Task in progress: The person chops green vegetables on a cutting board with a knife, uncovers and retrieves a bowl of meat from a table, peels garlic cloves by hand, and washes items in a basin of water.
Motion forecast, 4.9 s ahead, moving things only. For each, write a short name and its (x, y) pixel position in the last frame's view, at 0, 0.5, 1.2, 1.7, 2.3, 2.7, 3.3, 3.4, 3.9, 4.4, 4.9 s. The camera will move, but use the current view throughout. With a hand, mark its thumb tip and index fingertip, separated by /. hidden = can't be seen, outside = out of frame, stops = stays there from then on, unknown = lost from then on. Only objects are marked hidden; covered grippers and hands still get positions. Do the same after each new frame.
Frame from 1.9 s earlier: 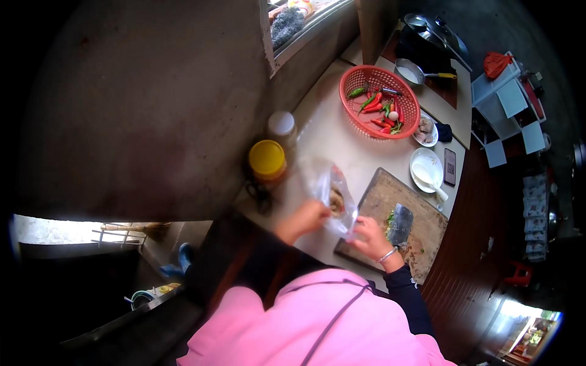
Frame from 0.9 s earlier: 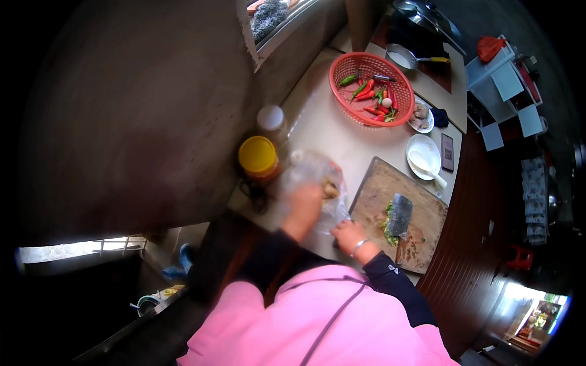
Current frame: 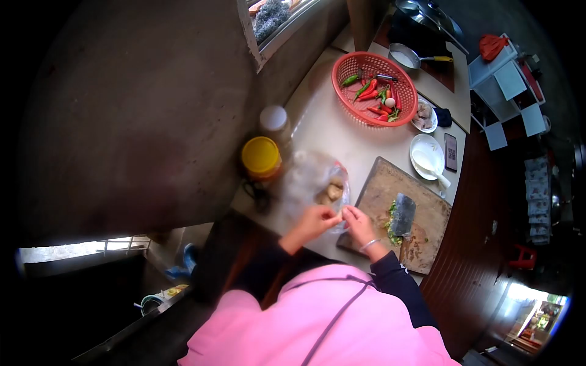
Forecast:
small piece of ginger: (342, 214) (343, 227) (333, 200) (336, 213) hidden hidden hidden hidden hidden hidden hidden
white garlic bulb: hidden hidden (304, 192) (321, 206) (323, 203) (323, 198) (328, 203) (328, 208) (321, 210) (326, 214) (325, 229)
left hand: (338, 218)/(333, 218) (296, 199)/(291, 188) (303, 188)/(308, 186) (331, 209)/(327, 208) (330, 198)/(330, 207) (332, 196)/(329, 206) (323, 194)/(325, 205) (327, 199)/(327, 210) (316, 201)/(317, 209) (318, 204)/(321, 210) (325, 223)/(327, 234)
right hand: (344, 213)/(343, 209) (346, 221)/(343, 220) (334, 207)/(333, 197) (326, 215)/(327, 202) (326, 208)/(331, 203) (327, 205)/(329, 198) (322, 208)/(320, 203) (324, 211)/(320, 205) (320, 210)/(320, 201) (324, 215)/(321, 207) (322, 231)/(321, 219)

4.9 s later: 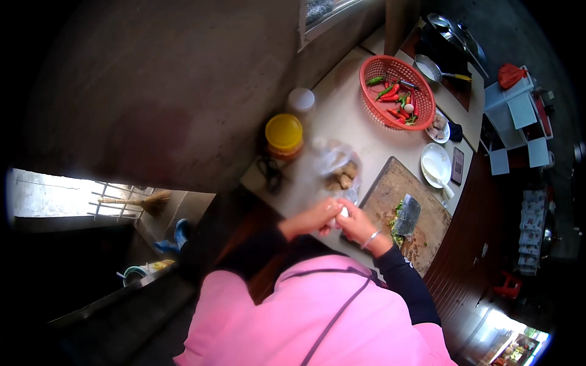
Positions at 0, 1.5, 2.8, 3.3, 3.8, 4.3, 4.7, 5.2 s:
small piece of ginger: hidden (346, 210) (356, 191) (343, 199) (362, 245) hidden hidden hidden
white garlic bulb: (342, 212) (337, 201) hidden hidden hidden (317, 199) stops
garlic clove: hidden hidden (359, 203) (354, 201) (369, 247) (330, 292) (287, 300) (325, 255)
left hand: (345, 206)/(344, 217) (339, 188)/(343, 199) (352, 193)/(349, 188) (349, 208)/(348, 197) (364, 254)/(367, 238) (326, 292)/(328, 286) (281, 299)/(282, 297) (283, 263)/(280, 261)
right hand: (339, 214)/(337, 203) (345, 194)/(341, 190) (366, 185)/(354, 181) (354, 200)/(350, 196) (371, 235)/(366, 238) (335, 281)/(334, 284) (290, 289)/(290, 292) (327, 249)/(327, 252)

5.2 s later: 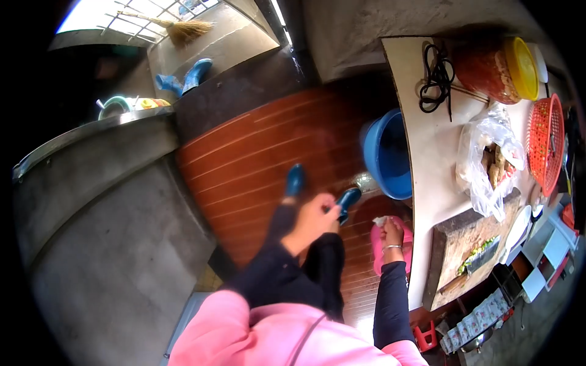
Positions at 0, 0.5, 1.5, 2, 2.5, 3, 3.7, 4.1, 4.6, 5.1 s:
garlic clove: (380, 221) (386, 209) (392, 193) (374, 192) (383, 160) (396, 160) (395, 176) (393, 177) (402, 178) (394, 171)
blue plastic basin: (389, 154) (390, 153) (363, 153) (323, 150) (289, 138) (323, 129) (329, 127) stops
left hand: (338, 208)/(333, 200) (375, 162)/(368, 157) (335, 167)/(334, 171) (289, 186)/(290, 187) (270, 175)/(271, 177) (308, 153)/(309, 155) (354, 172)/(357, 167) (392, 172)/(395, 171) (407, 175)/(405, 169) (395, 171)/(394, 169)
right hand: (387, 217)/(385, 219) (393, 209)/(391, 210) (400, 192)/(396, 192) (380, 190)/(379, 190) (391, 159)/(387, 161) (405, 161)/(400, 161) (404, 170)/(397, 167) (398, 174)/(395, 170) (407, 178)/(408, 173) (398, 171)/(399, 168)

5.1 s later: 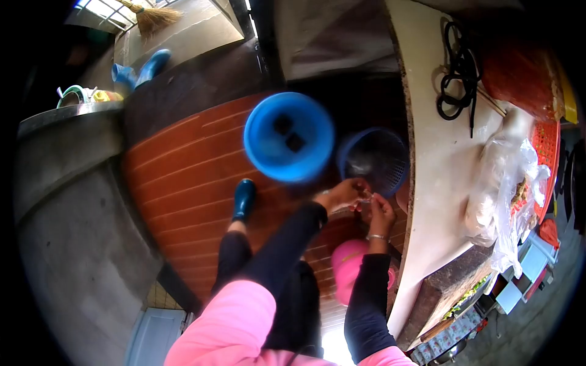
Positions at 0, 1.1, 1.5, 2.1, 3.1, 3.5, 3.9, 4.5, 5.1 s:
garlic clove: (368, 198) (384, 198) (382, 192) (379, 182) hidden hidden hidden hidden hidden
left hand: (370, 197)/(369, 194) (365, 201)/(366, 201) (380, 205)/(376, 199) (305, 172)/(311, 175) (285, 140)/(288, 138) (279, 138)/(282, 133) (281, 145)/(284, 138) (290, 133)/(294, 125) (292, 138)/(294, 136)
right hand: (374, 197)/(374, 194) (387, 199)/(387, 193) (382, 197)/(386, 189) (380, 183)/(381, 178) (295, 136)/(299, 128) (293, 133)/(297, 130) (291, 138)/(294, 135) (289, 131)/(292, 131) (292, 135)/(294, 137)

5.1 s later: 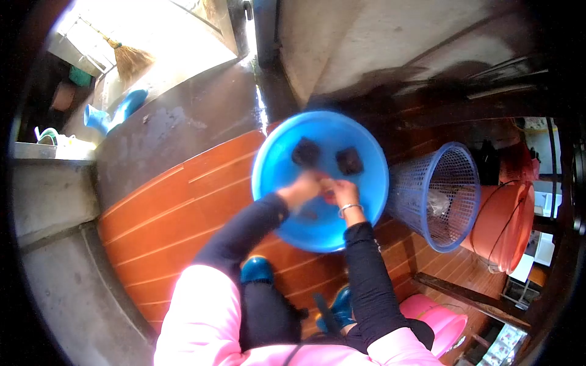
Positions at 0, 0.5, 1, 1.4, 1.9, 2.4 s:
small piece of ginger: hidden hidden hidden hidden (344, 174) (323, 158)
left hand: (328, 185)/(329, 183) (329, 176)/(331, 172) (334, 175)/(334, 172) (341, 172)/(336, 172) (340, 161)/(344, 170) (329, 149)/(333, 153)
right hand: (328, 180)/(329, 184) (332, 180)/(329, 182) (336, 173)/(336, 183) (345, 174)/(344, 181) (354, 168)/(350, 172) (317, 200)/(321, 199)

